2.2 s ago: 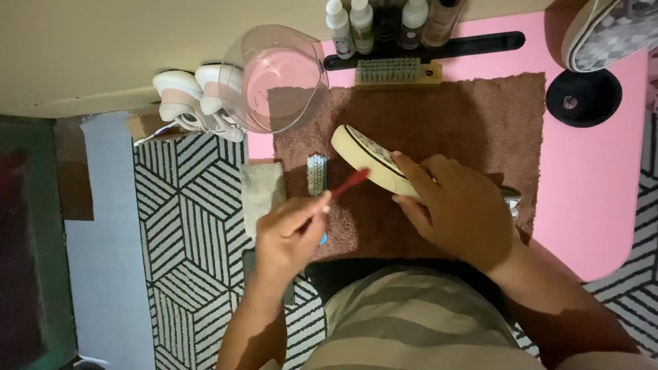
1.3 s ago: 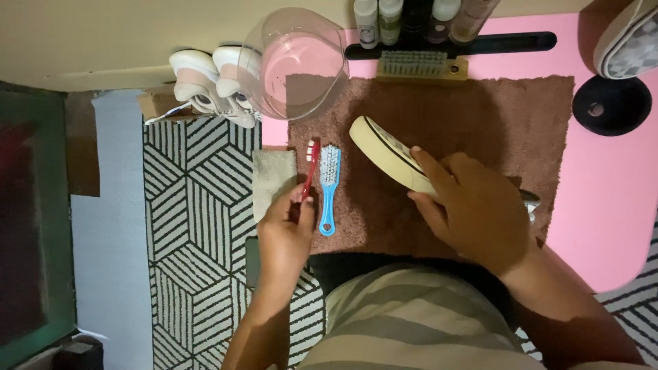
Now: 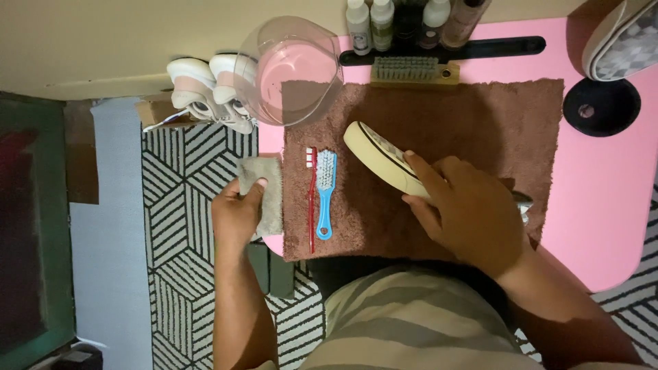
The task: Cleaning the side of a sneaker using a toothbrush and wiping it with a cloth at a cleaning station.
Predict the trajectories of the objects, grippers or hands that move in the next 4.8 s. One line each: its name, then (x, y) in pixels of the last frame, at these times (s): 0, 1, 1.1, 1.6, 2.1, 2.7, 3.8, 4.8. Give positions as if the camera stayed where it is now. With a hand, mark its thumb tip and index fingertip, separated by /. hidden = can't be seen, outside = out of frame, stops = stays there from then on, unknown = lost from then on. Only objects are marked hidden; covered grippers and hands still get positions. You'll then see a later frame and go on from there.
grey folded cloth: (261, 194) (364, 140) (368, 143) (376, 155) (386, 174) (393, 195) (278, 209) (282, 199)
checkered sneaker with cream sole: (422, 183) (427, 183) (427, 182) (426, 181) (426, 184) (426, 190) (422, 188) (415, 152)
left hand: (263, 183)/(261, 176) (339, 175)/(354, 132) (350, 166)/(356, 139) (368, 170)/(376, 153) (383, 202)/(392, 174) (394, 222)/(403, 195) (272, 198)/(242, 173) (309, 200)/(307, 205)
right hand: (411, 197)/(411, 156) (411, 199)/(412, 155) (411, 197)/(410, 156) (412, 197)/(408, 155) (418, 200)/(411, 158) (421, 210)/(411, 159) (404, 204)/(397, 146) (401, 171)/(391, 114)

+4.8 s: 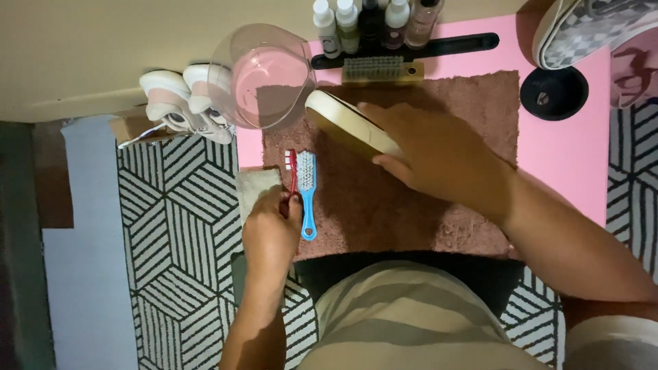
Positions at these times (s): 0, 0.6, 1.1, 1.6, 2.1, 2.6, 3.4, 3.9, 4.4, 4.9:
red toothbrush: (290, 192) (300, 189) (343, 199) (341, 193) (340, 187) (356, 190) (348, 188) (338, 181) (352, 186) (354, 189)
checkered sneaker with cream sole: (389, 142) (386, 160) (385, 158) (384, 155) stops
left hand: (291, 198)/(290, 204) (302, 206)/(307, 197) (342, 210)/(344, 201) (338, 208)/(342, 197) (334, 201)/(342, 192) (349, 201)/(356, 190) (343, 202)/(348, 190) (331, 197)/(338, 186) (343, 201)/(351, 190) (347, 200)/(354, 189)
right hand: (377, 161)/(363, 107) (434, 199)/(449, 166) (420, 194)/(431, 171) (420, 189)/(433, 167) stops

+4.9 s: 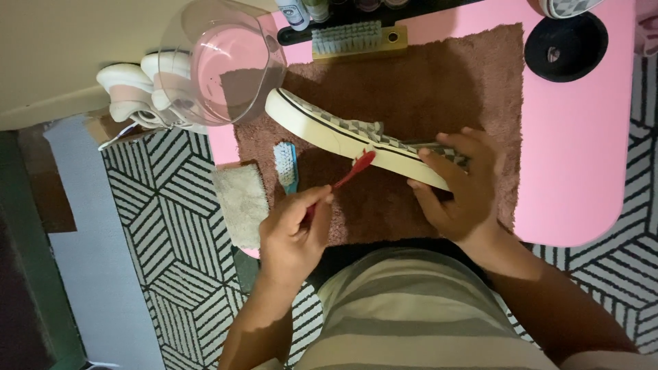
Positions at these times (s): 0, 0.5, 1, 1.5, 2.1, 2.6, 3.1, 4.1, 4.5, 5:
red toothbrush: (337, 185) (341, 188) (336, 189) (327, 188) (342, 181) (344, 184) (346, 185) (318, 171) (323, 169) (326, 168)
left hand: (327, 202)/(332, 190) (328, 204)/(337, 193) (323, 206)/(331, 196) (315, 206)/(321, 193) (329, 199)/(336, 190) (330, 198)/(337, 187) (337, 198)/(342, 188) (312, 191)/(315, 178) (316, 189)/(319, 177) (317, 187)/(321, 177)
right hand: (410, 178)/(421, 153) (410, 178)/(421, 151) (411, 178)/(421, 152) (411, 179)/(422, 152) (412, 175)/(421, 152) (410, 178)/(422, 152) (413, 175)/(424, 151) (410, 179)/(427, 153) (411, 288)/(411, 292) (379, 277)/(397, 273)

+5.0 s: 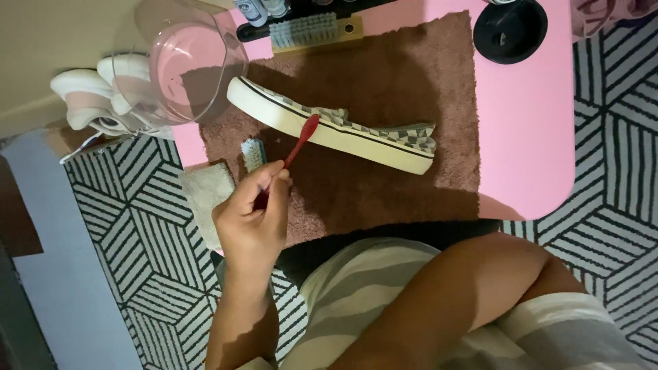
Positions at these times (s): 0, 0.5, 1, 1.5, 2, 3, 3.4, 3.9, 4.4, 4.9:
red toothbrush: (290, 157) (293, 157) (305, 169) (311, 175) (299, 172) (315, 173) (300, 173) (292, 166) (290, 154) (322, 166)
left hand: (283, 177)/(286, 166) (286, 177)/(287, 162) (296, 190)/(298, 176) (300, 194)/(306, 181) (292, 191)/(296, 176) (304, 195)/(310, 185) (291, 191)/(296, 180) (281, 188)/(289, 173) (280, 180)/(285, 165) (314, 184)/(316, 173)
right hand: (350, 259)/(367, 254) (353, 283)/(373, 269) (388, 169)/(395, 145) (388, 165)/(397, 144) (386, 166)/(395, 144) (388, 161)/(398, 139) stops

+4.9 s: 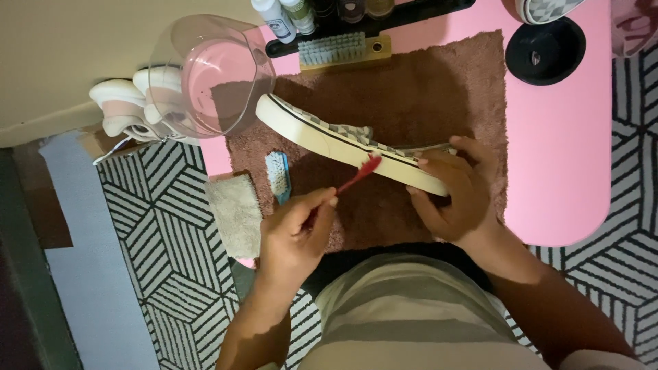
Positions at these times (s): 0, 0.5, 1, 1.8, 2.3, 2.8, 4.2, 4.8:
red toothbrush: (342, 187) (336, 188) (332, 180) (338, 182) (353, 194) (332, 186) (330, 189) (327, 178)
left hand: (334, 204)/(337, 193) (327, 204)/(330, 195) (321, 198)/(328, 187) (323, 202)/(332, 189) (341, 203)/(349, 193) (320, 204)/(328, 194) (316, 209)/(324, 195) (317, 199)/(325, 187)

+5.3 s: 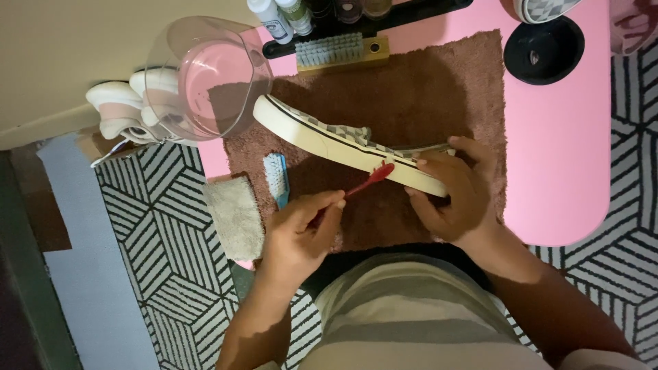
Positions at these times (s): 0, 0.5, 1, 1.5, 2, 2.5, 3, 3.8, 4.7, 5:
red toothbrush: (350, 193) (318, 188) (275, 200) (266, 209) (271, 211) stops
grey folded cloth: (233, 217) (233, 217) (233, 217) (233, 217) (234, 222) (237, 221) (232, 225) (251, 215) (371, 181) (361, 211)
left hand: (340, 203)/(343, 191) (311, 200)/(316, 190) (273, 225)/(268, 210) (273, 214)/(261, 209) (251, 211)/(220, 215) (254, 218)/(214, 218) (253, 216)/(229, 213) (260, 196)/(242, 172) (359, 185)/(369, 155) (356, 210)/(357, 173)

